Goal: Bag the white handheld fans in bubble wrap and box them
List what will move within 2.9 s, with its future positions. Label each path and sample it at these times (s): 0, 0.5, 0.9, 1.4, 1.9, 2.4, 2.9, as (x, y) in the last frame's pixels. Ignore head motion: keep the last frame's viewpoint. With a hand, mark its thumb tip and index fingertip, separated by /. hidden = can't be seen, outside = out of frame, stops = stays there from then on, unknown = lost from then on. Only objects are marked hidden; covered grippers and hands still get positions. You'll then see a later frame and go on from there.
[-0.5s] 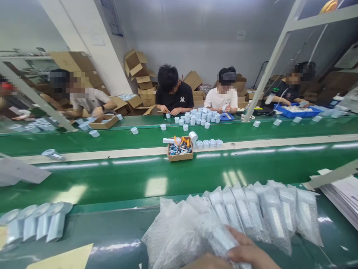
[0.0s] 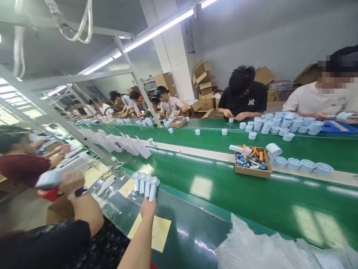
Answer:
white handheld fan: (153, 188) (173, 184) outside outside outside outside outside
bubble wrap bag: hidden (255, 257) (255, 257) (270, 260) outside outside hidden
left hand: (154, 197)/(153, 196) (176, 191)/(177, 193) outside (281, 249)/(266, 252) outside outside outside

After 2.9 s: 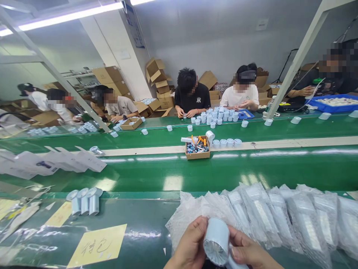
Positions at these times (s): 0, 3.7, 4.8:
white handheld fan: (94, 200) (144, 190) (220, 232)
left hand: (206, 216)/(210, 226) (144, 203)/(148, 207) (194, 208)/(190, 208)
right hand: (236, 258)/(213, 230) (174, 194)/(176, 195) (221, 223)/(208, 228)

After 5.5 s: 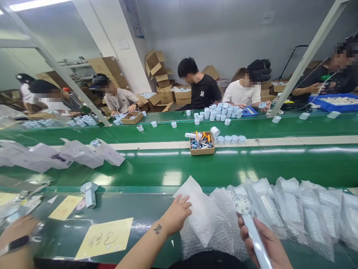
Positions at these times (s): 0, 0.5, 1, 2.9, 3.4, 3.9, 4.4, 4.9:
white handheld fan: (250, 224) (241, 230) (247, 241) hidden hidden hidden hidden hidden
white handheld fan: (90, 194) (90, 194) (90, 194) (90, 194) (112, 190) (130, 187) (251, 202) (255, 238)
left hand: (185, 217)/(194, 221) (223, 236)/(215, 219) (207, 220)/(211, 223) (145, 212)/(145, 221) unknown
right hand: (251, 221)/(239, 218) (237, 222)/(234, 224) (253, 238)/(236, 228) unknown

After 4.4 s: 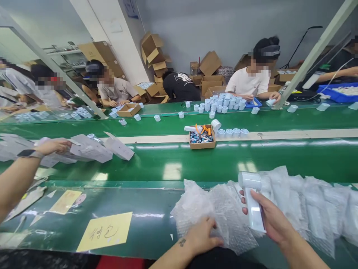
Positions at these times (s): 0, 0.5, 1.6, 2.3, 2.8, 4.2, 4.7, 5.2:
white handheld fan: (253, 200) (259, 237) (220, 258) (241, 254) (223, 258) (229, 247) (274, 268) (282, 265)
bubble wrap bag: (197, 209) (194, 205) hidden (213, 207) hidden (218, 223) (266, 258) (276, 260)
left hand: (221, 245)/(217, 233) (205, 221)/(208, 219) (213, 253)/(207, 252) (201, 245)/(212, 246) (205, 232)/(205, 235) (220, 254)/(220, 262) outside (246, 247)/(248, 254)
right hand: (247, 191)/(244, 191) (256, 233)/(246, 223) outside/(213, 251) (232, 237)/(219, 226) outside/(206, 236) (228, 235)/(232, 240) outside (288, 267)/(264, 224)

